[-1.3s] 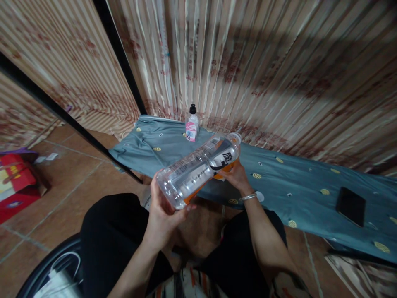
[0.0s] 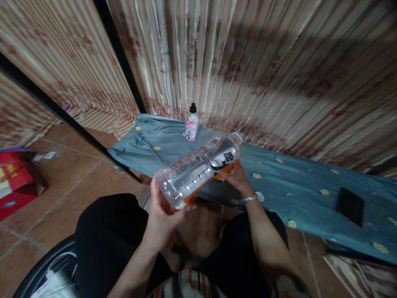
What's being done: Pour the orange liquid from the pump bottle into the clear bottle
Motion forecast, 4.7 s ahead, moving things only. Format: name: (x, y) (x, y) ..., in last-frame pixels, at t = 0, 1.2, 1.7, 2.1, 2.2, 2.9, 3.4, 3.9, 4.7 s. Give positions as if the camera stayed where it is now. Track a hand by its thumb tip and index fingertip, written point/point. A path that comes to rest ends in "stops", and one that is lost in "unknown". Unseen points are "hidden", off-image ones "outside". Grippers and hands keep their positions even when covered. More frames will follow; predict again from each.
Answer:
left hand: (194, 207)/(165, 171) (192, 204)/(165, 171) (192, 202)/(165, 172) stops

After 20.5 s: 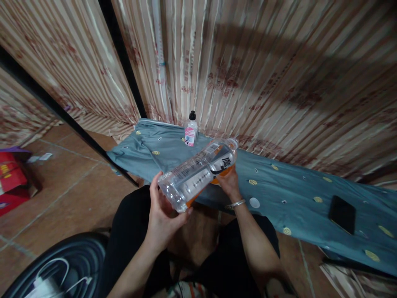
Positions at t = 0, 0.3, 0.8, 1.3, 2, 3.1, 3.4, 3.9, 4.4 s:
left hand: (195, 208)/(162, 172) (194, 207)/(164, 173) (194, 205)/(166, 174) (196, 205)/(166, 170) (194, 203)/(166, 175) (196, 204)/(169, 170) (195, 204)/(170, 171) (196, 204)/(170, 173) (195, 203)/(170, 175)

